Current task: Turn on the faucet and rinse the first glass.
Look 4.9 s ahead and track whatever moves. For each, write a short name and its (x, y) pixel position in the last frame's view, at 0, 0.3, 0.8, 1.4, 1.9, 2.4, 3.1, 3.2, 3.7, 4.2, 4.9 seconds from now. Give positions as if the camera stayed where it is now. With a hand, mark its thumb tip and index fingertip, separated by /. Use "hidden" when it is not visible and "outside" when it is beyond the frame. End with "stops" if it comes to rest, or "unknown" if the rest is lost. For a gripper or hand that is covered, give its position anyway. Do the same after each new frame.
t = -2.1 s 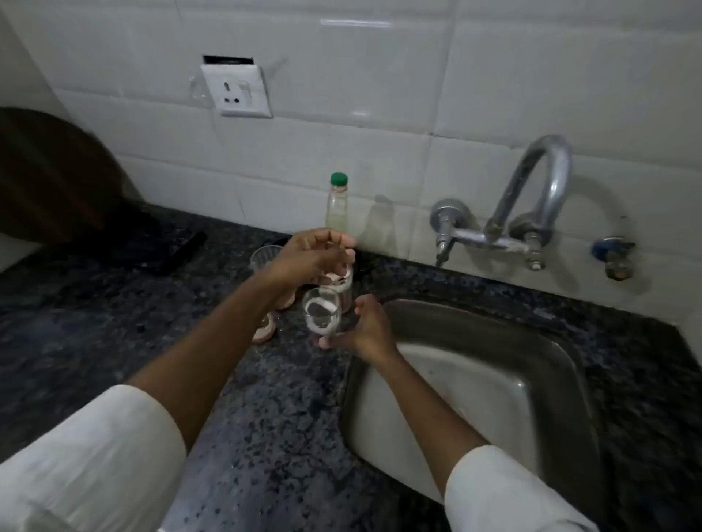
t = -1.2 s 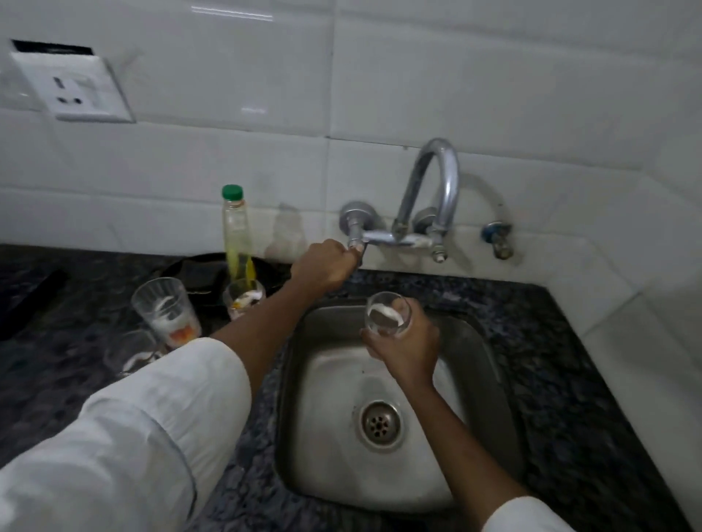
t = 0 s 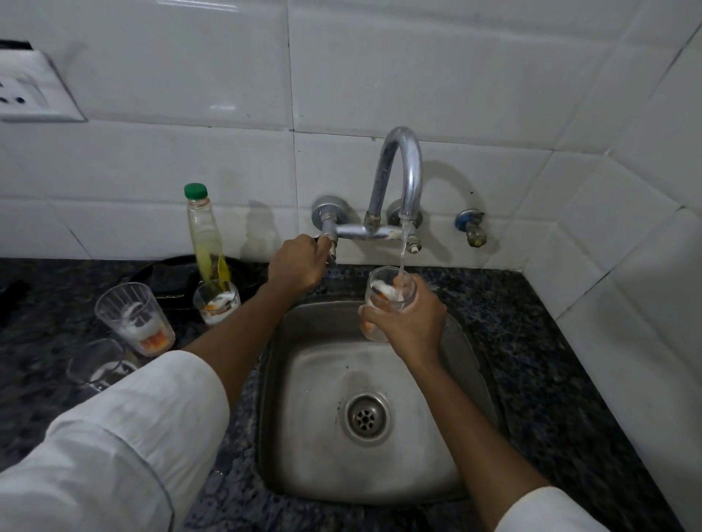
clear drinking glass: (387, 301) (388, 303) (385, 313) (380, 310) (380, 302) (380, 315) (379, 320) (379, 313) (375, 316) (383, 322) (376, 315)
left hand: (324, 246)/(317, 258) (362, 298)/(394, 311) (372, 293)/(391, 304) (370, 289)/(381, 304) (364, 299)/(383, 306) (371, 292)/(382, 314) (373, 303)/(384, 323) (365, 302)/(379, 307) (372, 305)/(385, 313) (404, 334)/(381, 293) (364, 314)/(382, 322)
right hand: (362, 308)/(389, 290) (363, 302)/(392, 287) (385, 330)/(385, 328) (367, 329)/(364, 327) (370, 309)/(362, 317) (371, 340)/(372, 340) (374, 348)/(371, 343) (369, 317)/(362, 321) (373, 321)/(365, 331) (402, 324)/(387, 326) (364, 326)/(353, 325)

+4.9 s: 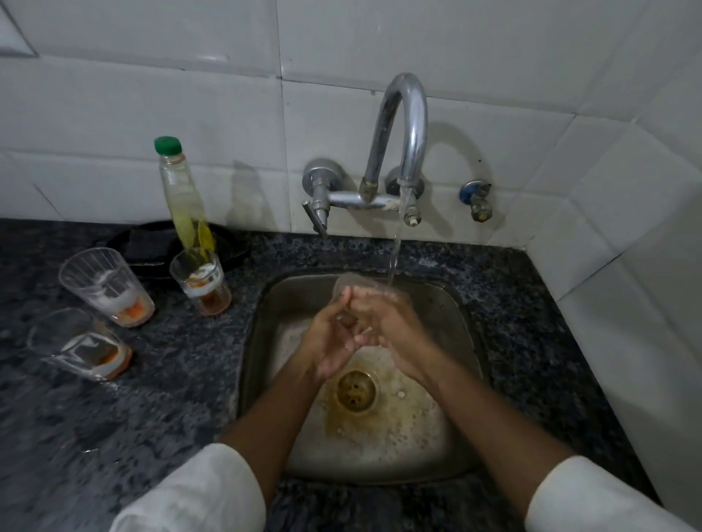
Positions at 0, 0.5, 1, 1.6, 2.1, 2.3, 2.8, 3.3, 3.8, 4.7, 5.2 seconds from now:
clear drinking glass: (367, 292) (374, 306) (363, 288) (362, 287) (381, 306) (383, 318) (372, 304) (386, 300) (389, 306) (377, 310) (363, 328)
left hand: (356, 290)/(374, 299) (365, 274)/(377, 301) (352, 283)/(370, 297) (342, 281)/(369, 291) (404, 323)/(383, 287) (380, 324)/(376, 301) (389, 332)/(376, 298) (403, 330)/(384, 293) (405, 339)/(397, 295) (394, 351)/(389, 304) (373, 348)/(368, 303)
right hand: (354, 304)/(343, 301) (364, 329)/(348, 311) (358, 309)/(349, 303) (352, 299)/(342, 297) (401, 305)/(378, 309) (386, 285)/(382, 290) (373, 292)/(373, 312) (383, 285)/(381, 303) (380, 278)/(385, 301) (376, 275)/(385, 301) (382, 303)/(366, 322)

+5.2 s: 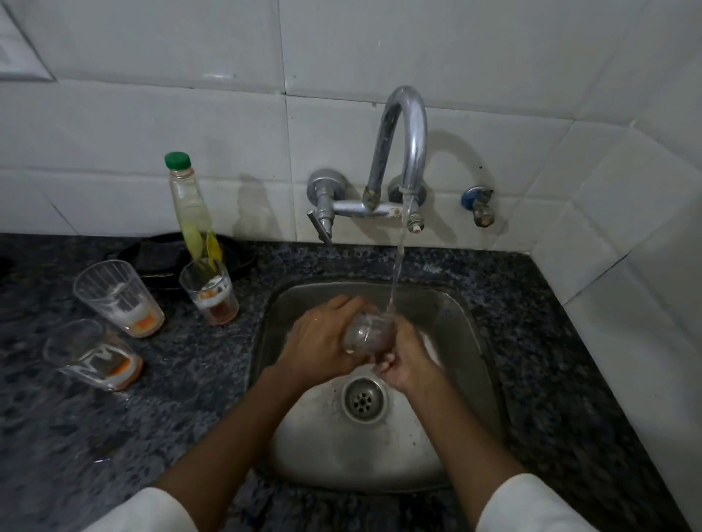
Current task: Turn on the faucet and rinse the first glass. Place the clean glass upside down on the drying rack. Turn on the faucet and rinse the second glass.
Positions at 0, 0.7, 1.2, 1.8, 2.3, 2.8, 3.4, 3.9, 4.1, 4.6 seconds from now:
clear drinking glass: (369, 333) (290, 307) (297, 302) (351, 374) (56, 355) outside outside outside stops
left hand: (379, 354)/(374, 309) (296, 329)/(286, 285) (312, 321)/(300, 268) (293, 372)/(300, 363) outside outside outside outside outside outside
right hand: (387, 309)/(372, 328) (301, 225)/(332, 242) (319, 320)/(314, 288) (327, 407)/(344, 357) outside/(38, 317) outside outside outside outside (34, 395)/(105, 348)

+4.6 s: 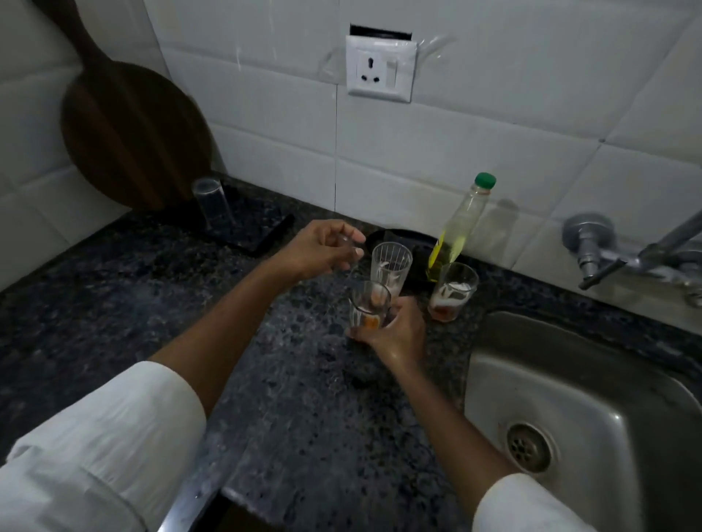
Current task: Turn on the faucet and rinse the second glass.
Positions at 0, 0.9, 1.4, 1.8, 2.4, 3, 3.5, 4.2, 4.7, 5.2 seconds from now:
clear drinking glass: (369, 309) (639, 377) (641, 356) (643, 350) (653, 358) (613, 365) (621, 350) (613, 358) (609, 373) (612, 361)
left hand: (360, 251)/(360, 243) (616, 307)/(575, 296) (632, 260)/(585, 289) (613, 257)/(589, 289) (619, 328)/(627, 353) (622, 345)/(624, 367) (628, 352)/(648, 363) (615, 361)/(635, 371) (626, 356)/(614, 376) (625, 357)/(639, 375)
right hand: (345, 326)/(387, 310) (615, 382)/(670, 379) (637, 371)/(683, 364) (637, 364)/(685, 355) (644, 364)/(690, 362) (668, 384)/(656, 362) (641, 357)/(632, 353) (625, 369)/(615, 375) (627, 399)/(607, 382) (631, 371)/(614, 371)

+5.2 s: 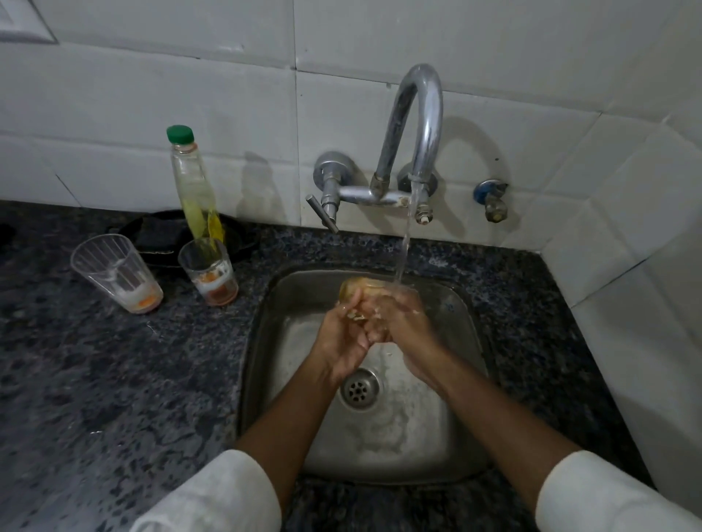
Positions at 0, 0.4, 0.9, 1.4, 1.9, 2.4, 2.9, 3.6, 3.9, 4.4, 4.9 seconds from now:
clear drinking glass: (373, 294) (374, 300) (389, 307) (379, 317) (374, 299) (380, 312) (377, 295) (382, 299) (381, 295) (382, 306) (383, 312)
left hand: (366, 290)/(384, 302) (371, 291)/(388, 306) (406, 327)/(384, 289) (361, 306)/(382, 312) (364, 292)/(383, 306) (369, 293)/(383, 315) (368, 296)/(381, 306) (375, 289)/(383, 301) (370, 286)/(390, 300) (379, 289)/(387, 309) (405, 331)/(370, 294)
right hand: (368, 303)/(358, 307) (363, 319)/(355, 324) (396, 313)/(375, 310) (369, 321)/(358, 328) (363, 308)/(352, 311) (367, 333)/(362, 329) (369, 306)/(356, 311) (370, 319)/(359, 317) (370, 306)/(359, 317) (372, 333)/(367, 333) (394, 300)/(374, 306)

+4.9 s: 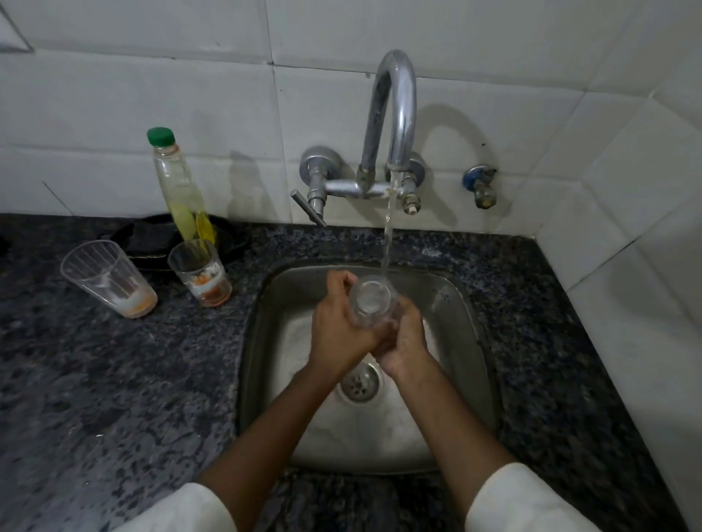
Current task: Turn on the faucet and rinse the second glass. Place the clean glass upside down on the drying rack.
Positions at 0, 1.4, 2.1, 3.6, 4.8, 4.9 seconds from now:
clear drinking glass: (374, 304) (377, 288) (376, 303) (285, 296) (303, 353) (259, 352)
metal faucet lever handle: (307, 207) (307, 207) (307, 207) (301, 204) (295, 228) (295, 228)
left hand: (396, 321)/(359, 287) (394, 325)/(386, 291) (388, 334)/(396, 307) (308, 310)/(293, 267) (234, 328)/(242, 319) (182, 338)/(189, 322)
right hand: (386, 292)/(367, 298) (372, 269)/(378, 296) (368, 276)/(378, 301) (287, 211)/(321, 207) (279, 377)/(294, 327) (234, 378)/(248, 331)

